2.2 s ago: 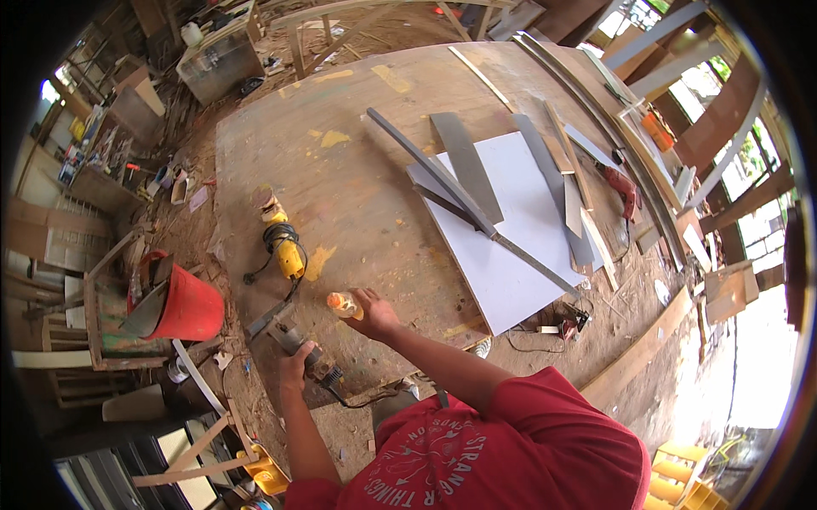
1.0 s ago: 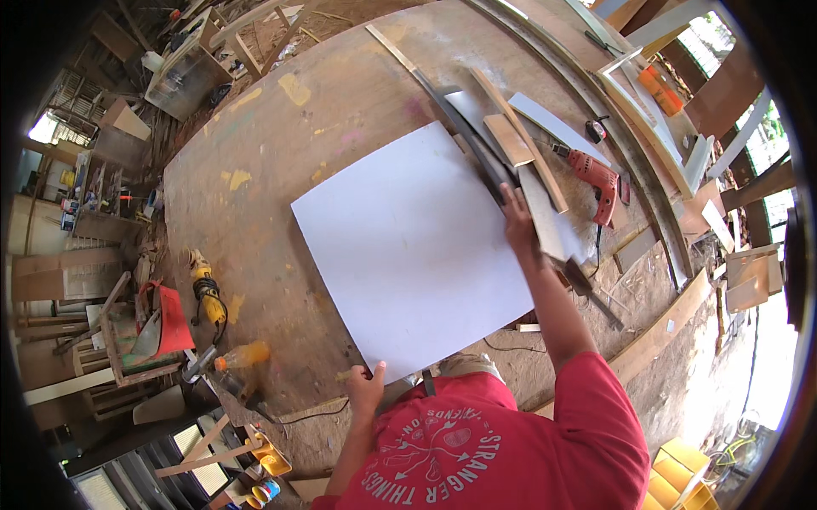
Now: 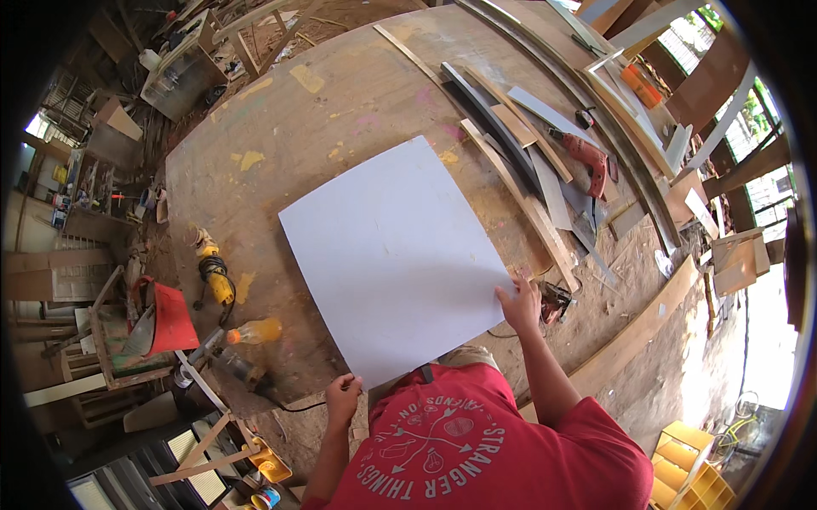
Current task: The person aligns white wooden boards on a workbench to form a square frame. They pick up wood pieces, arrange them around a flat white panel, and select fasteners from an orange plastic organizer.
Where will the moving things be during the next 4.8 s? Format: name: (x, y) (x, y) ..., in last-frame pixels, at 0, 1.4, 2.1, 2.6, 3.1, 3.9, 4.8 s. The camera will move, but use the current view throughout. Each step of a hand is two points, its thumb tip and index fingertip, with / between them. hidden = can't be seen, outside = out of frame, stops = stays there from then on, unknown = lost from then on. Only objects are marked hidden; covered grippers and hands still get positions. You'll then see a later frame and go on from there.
white square panel: (393, 258) (381, 261) (372, 243) (377, 237) (374, 226) (378, 238) (378, 233)
small white laminate scrap: hidden hidden (442, 322) (442, 322) (433, 320) (547, 263) (547, 263)
left hand: (359, 377)/(356, 377) (368, 375)/(374, 382) (322, 349)/(326, 358) (333, 342)/(332, 357) (274, 318)/(285, 326) (327, 331)/(326, 342) (341, 337)/(328, 342)
right hand: (501, 289)/(516, 284) (514, 319)/(510, 286) (487, 262)/(491, 268) (483, 240)/(492, 245) (439, 332)/(437, 299) (474, 273)/(489, 263) (507, 330)/(514, 314)

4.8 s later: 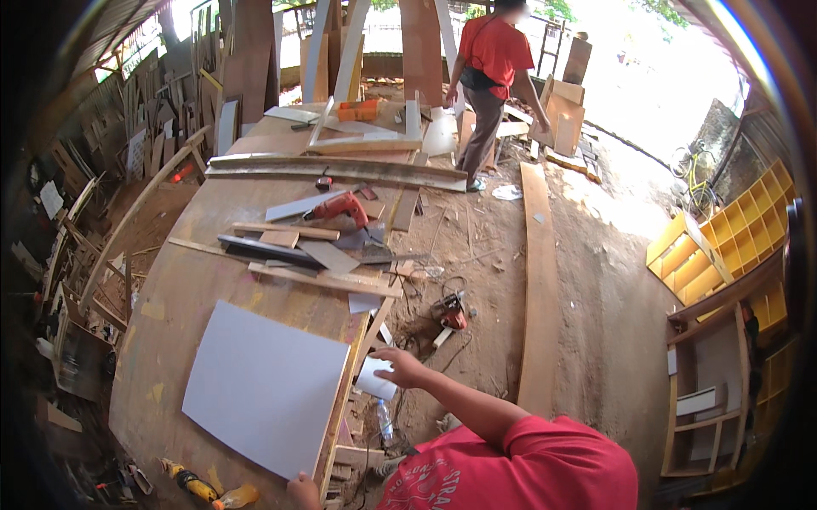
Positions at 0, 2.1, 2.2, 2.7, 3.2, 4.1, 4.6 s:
white U-shaped wooden frame: (364, 143) (364, 143) (362, 146) (362, 148) (364, 146) (302, 241) (283, 405)
narrow white board: (412, 120) (412, 120) (412, 121) (414, 117) (415, 118) (417, 166) (370, 296)
left hand: (303, 471)/(302, 482) (411, 156)/(409, 162) (405, 153)/(400, 163) (400, 162)/(391, 169) (402, 156)/(392, 161) (411, 252)/(390, 261) (366, 409)/(350, 419)
right hand: (380, 369)/(377, 355) (415, 138)/(418, 148) (413, 138)/(420, 146) (404, 137)/(424, 135) (408, 129)/(422, 133) (410, 180)/(401, 180) (368, 331)/(363, 317)

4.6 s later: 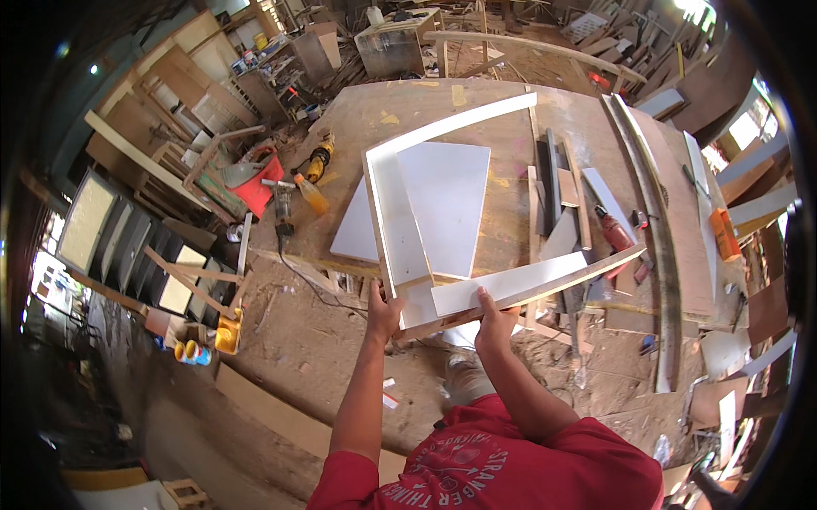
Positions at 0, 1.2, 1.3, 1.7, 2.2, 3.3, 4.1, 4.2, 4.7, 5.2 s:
white U-shaped wooden frame: (393, 219) (377, 188) (386, 191) (369, 189) (366, 181) (369, 178) (372, 184) (364, 190) (380, 179) (380, 179)
narrow white board: (509, 283) (423, 246) (421, 253) (412, 249) (414, 245) (423, 251) (435, 255) stops
left hand: (401, 297)/(392, 283) (357, 233)/(352, 220) (357, 235)/(352, 222) (349, 237)/(343, 226) (373, 267)/(379, 234) (368, 270)/(379, 242) (378, 266)/(384, 235) (393, 276)/(400, 245) (499, 411)/(506, 400) (621, 442)/(622, 439)
right hand: (480, 291)/(499, 286) (404, 245)/(409, 239) (396, 250)/(401, 246) (380, 273)/(392, 243) (385, 275)/(393, 245) (413, 283)/(426, 254) (443, 384)/(465, 380) (463, 416)/(480, 415) (540, 488)/(551, 483) (631, 476)/(634, 472)

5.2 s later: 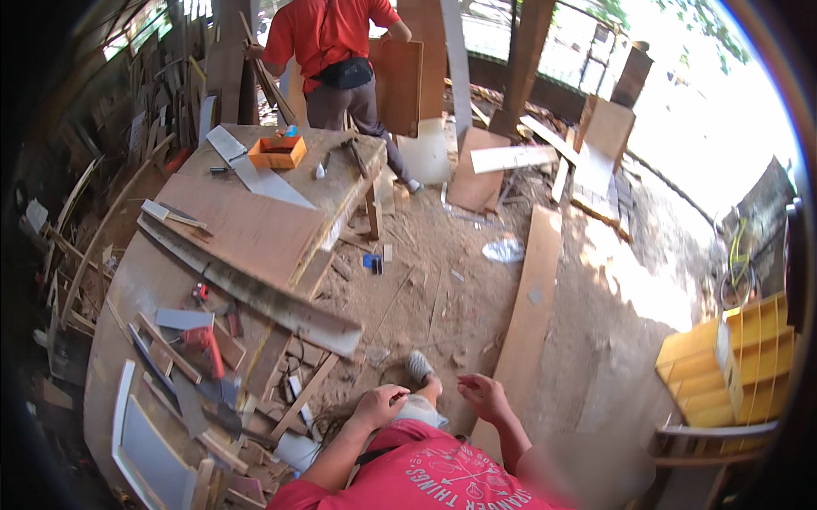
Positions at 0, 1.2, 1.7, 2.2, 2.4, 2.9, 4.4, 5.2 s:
orange plastic hardware bin: (277, 152) (278, 162) (274, 218) (272, 219) (270, 218) (271, 220) (271, 215) (280, 225)
left hand: (406, 398)/(407, 390) (344, 240)/(339, 242) (298, 232)/(288, 243) (298, 230)/(286, 242) (298, 230)/(284, 242) (291, 239)/(279, 243) (275, 231)/(256, 228) (282, 245)/(269, 244)
right hand: (460, 388)/(461, 378) (296, 157)/(303, 159) (299, 206)/(297, 206) (295, 220)/(290, 220) (296, 208)/(294, 208) (292, 221)/(287, 225) (280, 219)/(277, 222) (270, 201)/(263, 205)

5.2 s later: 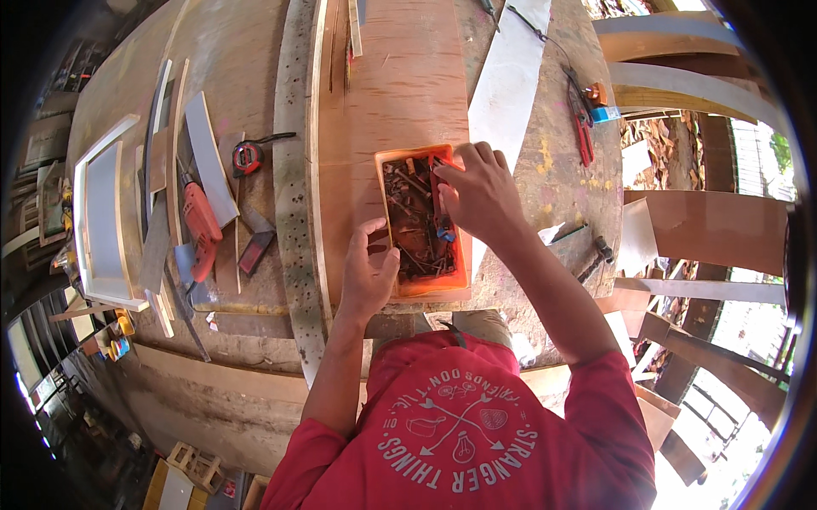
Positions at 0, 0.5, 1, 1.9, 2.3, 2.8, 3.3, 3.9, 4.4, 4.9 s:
small metal fasteners: hidden hidden hidden hidden (419, 205) (424, 253) (371, 263) (375, 266) (375, 265) (364, 250)
left hand: (390, 251)/(382, 224) (393, 252)/(383, 223) (394, 251)/(384, 222) (398, 252)/(386, 226) (395, 248)/(384, 220) (412, 250)/(427, 238) (391, 255)/(384, 244) (400, 255)/(392, 248) (400, 254)/(391, 246) (353, 228)/(369, 225)
right hand: (454, 187)/(443, 174) (434, 269)/(435, 265) (416, 217)/(417, 217) (410, 214)/(414, 215) (423, 192)/(420, 203) (429, 261)/(428, 250) (413, 204)/(411, 184) (416, 201)/(416, 199) (407, 175)/(411, 178) (422, 222)/(421, 213)

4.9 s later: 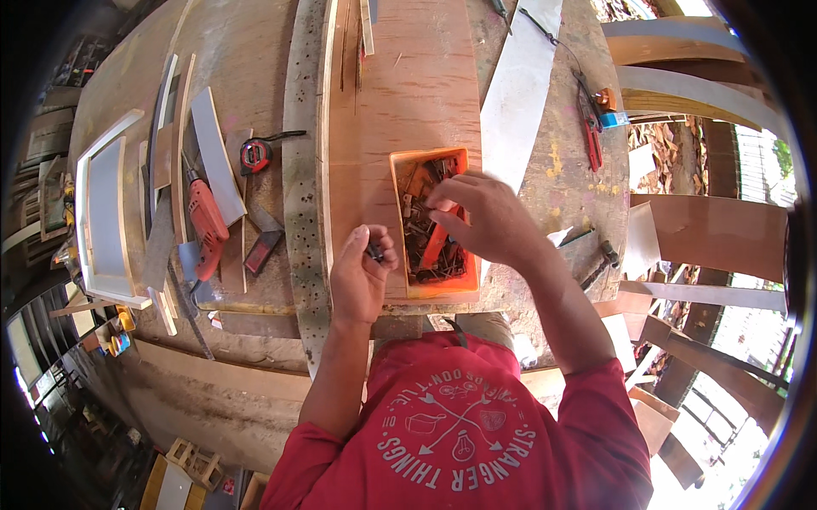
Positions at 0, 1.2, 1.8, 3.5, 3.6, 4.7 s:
left hand: (365, 229)/(380, 226) (404, 248)/(399, 244) (405, 247)/(398, 243) (433, 243)/(439, 223) (432, 243)/(438, 223) (431, 245)/(424, 236)
right hand: (435, 225)/(434, 215) (435, 196)/(432, 187) (442, 235)/(443, 235) (470, 270)/(474, 248) stops

